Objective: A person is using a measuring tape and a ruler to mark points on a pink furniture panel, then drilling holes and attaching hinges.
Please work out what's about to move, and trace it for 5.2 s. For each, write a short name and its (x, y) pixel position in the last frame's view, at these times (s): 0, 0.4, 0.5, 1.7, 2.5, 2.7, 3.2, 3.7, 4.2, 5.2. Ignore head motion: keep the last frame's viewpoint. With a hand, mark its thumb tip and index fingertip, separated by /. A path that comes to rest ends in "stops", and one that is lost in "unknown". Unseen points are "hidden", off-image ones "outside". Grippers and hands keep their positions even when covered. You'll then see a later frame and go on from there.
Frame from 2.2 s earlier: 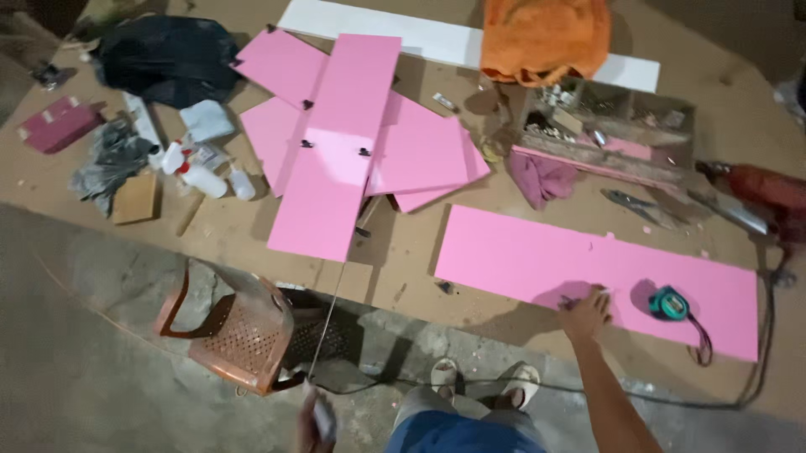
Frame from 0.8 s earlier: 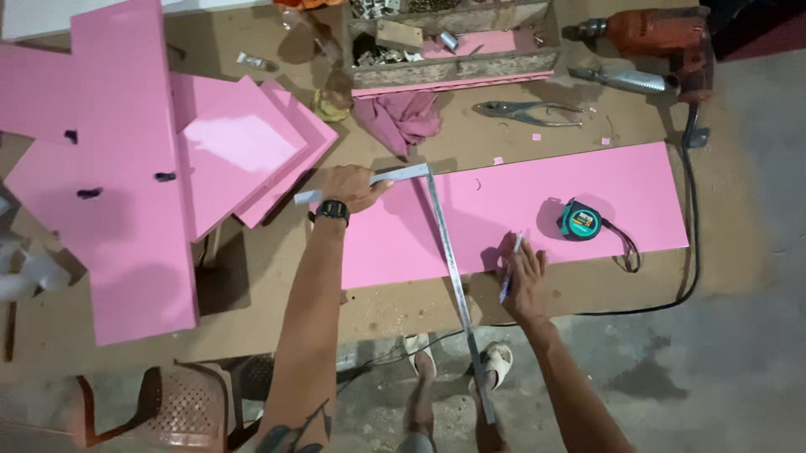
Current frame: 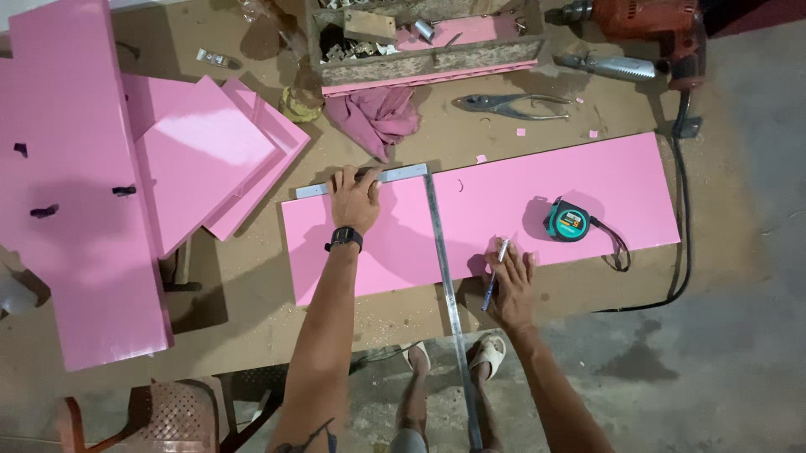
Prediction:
blue and clear pen: (495, 274) (460, 300) (460, 300) (458, 300) (466, 293) (489, 255) (464, 192) (460, 182) (458, 171) (479, 196)
left hand: (382, 177)/(379, 169) (383, 177)/(381, 168) (384, 178)/(383, 167) (451, 244)/(433, 187) (444, 245)/(426, 183) (422, 239)/(425, 183) (419, 241)/(423, 186) (412, 232)/(429, 186) (406, 221)/(435, 181) (417, 238)/(428, 186)
right hand: (484, 279)/(484, 262) (451, 297)/(442, 290) (453, 301)/(442, 291) (450, 301)/(444, 292) (454, 298)/(452, 282) (478, 238)/(459, 230) (449, 191)/(441, 186) (444, 181)/(441, 180) (441, 178)/(443, 181) (456, 207)/(456, 213)

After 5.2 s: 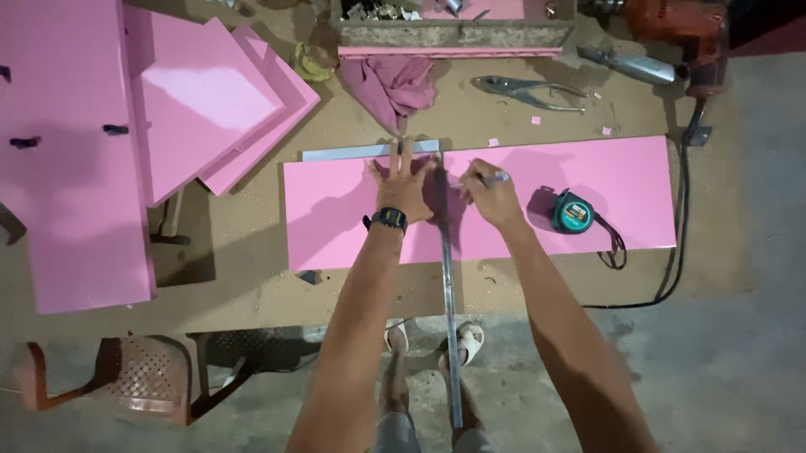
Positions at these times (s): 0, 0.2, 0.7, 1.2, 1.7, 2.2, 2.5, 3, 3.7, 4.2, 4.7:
metal L-shaped try square: (447, 249) (446, 247) (445, 245) (445, 244) (444, 249) (441, 245) (441, 247) (443, 244) (445, 246) (442, 247) (349, 218)
blue and clear pen: (489, 180) (490, 217) (476, 238) (480, 247) (502, 273) (489, 268) (491, 268) (490, 264) (486, 255) (566, 323) (646, 347)
left hand: (421, 216)/(438, 165) (419, 211)/(438, 161) (438, 221)/(439, 161) (445, 226)/(439, 160) (441, 225)/(435, 156) (434, 220)/(426, 145) (436, 220)/(427, 145) (439, 221)/(429, 141) (442, 220)/(429, 143) (453, 286)/(431, 259) (330, 344)/(318, 347)
right hand: (464, 189)/(463, 195) (472, 223)/(467, 225) (458, 244)/(460, 246) (461, 257)/(461, 260) (490, 265)/(480, 264) (472, 273)/(471, 262) (475, 270)/(473, 255) (474, 255)/(465, 250) (464, 256)/(459, 251) (546, 301)/(538, 291) (626, 332)/(632, 317)

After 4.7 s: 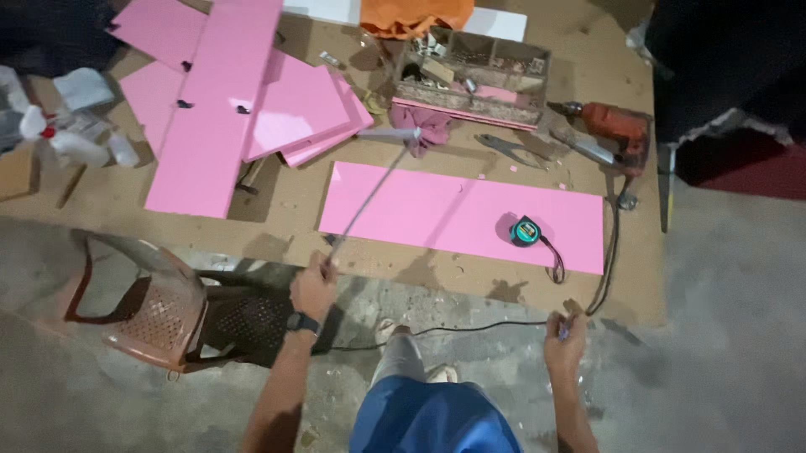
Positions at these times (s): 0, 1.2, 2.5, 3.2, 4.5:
metal L-shaped try square: (375, 191) (345, 96) (317, 109) stops
blue and clear pen: (563, 328) (521, 174) stops
silver utility knife: (587, 147) (587, 147) (587, 147) (594, 188) (566, 132)
left hand: (337, 269)/(328, 274) (318, 123)/(310, 119) (440, 96)/(432, 94) (434, 94)/(424, 98) (527, 87)/(514, 76)
right hand: (553, 323)/(559, 312) (596, 180)/(617, 168) (578, 167)/(582, 155) (604, 183)/(584, 185) (571, 91)/(545, 75)

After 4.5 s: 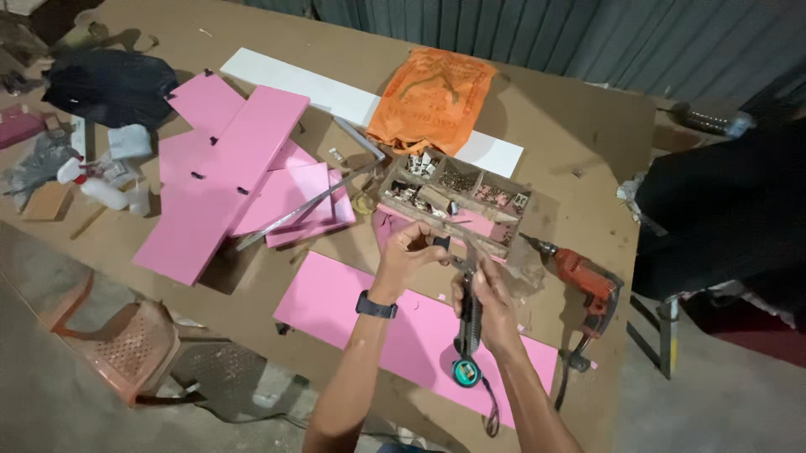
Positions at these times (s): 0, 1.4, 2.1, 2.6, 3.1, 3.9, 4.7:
silver utility knife: (469, 315) (503, 341) (520, 333) (521, 316) (534, 355) (548, 358) (523, 303)
small black hinge piece: (441, 243) (477, 309) (493, 310) (506, 311) (519, 312) (497, 291) (500, 290)
left hand: (449, 256)/(444, 240) (475, 316)/(477, 309) (493, 319)/(499, 310) (503, 320)/(510, 310) (516, 316)/(526, 303) (502, 304)/(497, 285) (505, 306)/(499, 293)
right hand: (479, 277)/(469, 248) (502, 348)/(484, 304) (521, 344)/(497, 306) (523, 325)/(505, 311) (521, 311)/(514, 299) (559, 320)/(526, 275) (535, 316)/(512, 289)

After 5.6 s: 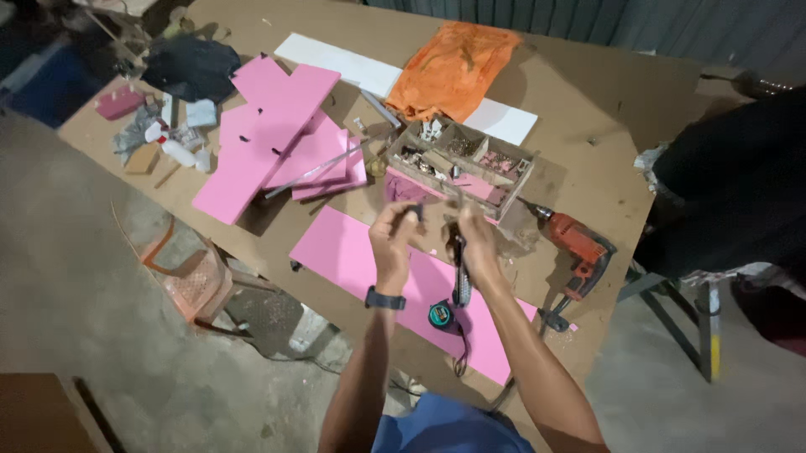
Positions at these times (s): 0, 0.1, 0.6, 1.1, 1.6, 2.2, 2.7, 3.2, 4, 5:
silver utility knife: (460, 267) (475, 274) (523, 267) (522, 260) stops
small black hinge piece: (414, 210) (396, 213) (329, 330) (366, 287) (380, 273) (379, 273) (377, 273) (374, 276) (377, 270) (392, 255)
left hand: (414, 222)/(417, 213) (394, 225)/(397, 219) (337, 331)/(337, 332) (370, 287)/(365, 286) (385, 270)/(383, 278) (383, 270)/(380, 278) (381, 270)/(378, 280) (377, 275)/(375, 280) (384, 270)/(381, 272) (395, 261)/(389, 256)
right hand: (469, 214)/(456, 209) (479, 227)/(473, 226) (519, 275)/(523, 273) (519, 203)/(515, 198) (490, 169)/(494, 160) (506, 167)/(502, 171) (534, 209)/(532, 210) (550, 209)/(552, 209) (542, 190)/(546, 192) (604, 291)/(596, 289)

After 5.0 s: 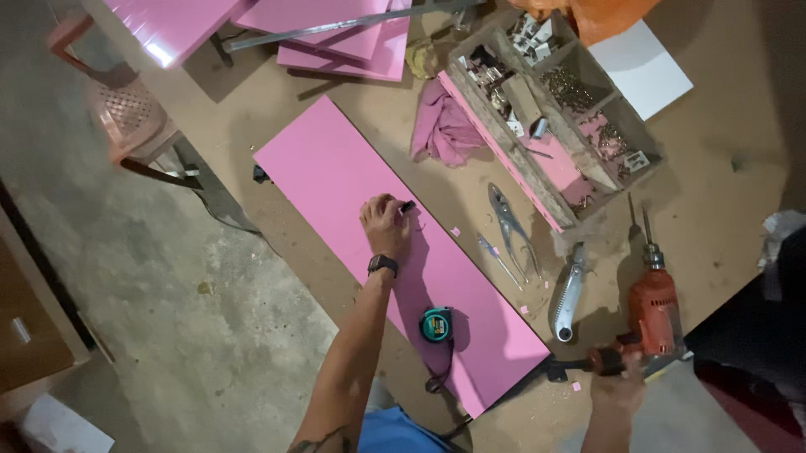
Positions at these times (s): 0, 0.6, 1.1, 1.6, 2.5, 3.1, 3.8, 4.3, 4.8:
red corded electric drill: (656, 312) (648, 390) (450, 323) (426, 255) (423, 239) (412, 225) (416, 209) (417, 201) (415, 199)
right hand: (639, 356)/(628, 345) (666, 446)/(634, 383) (526, 350)/(552, 286) (455, 287)/(477, 235) (436, 275)/(465, 221) (415, 258)/(444, 190) (440, 239)/(459, 180) (432, 238)/(450, 181) (433, 236)/(444, 177)

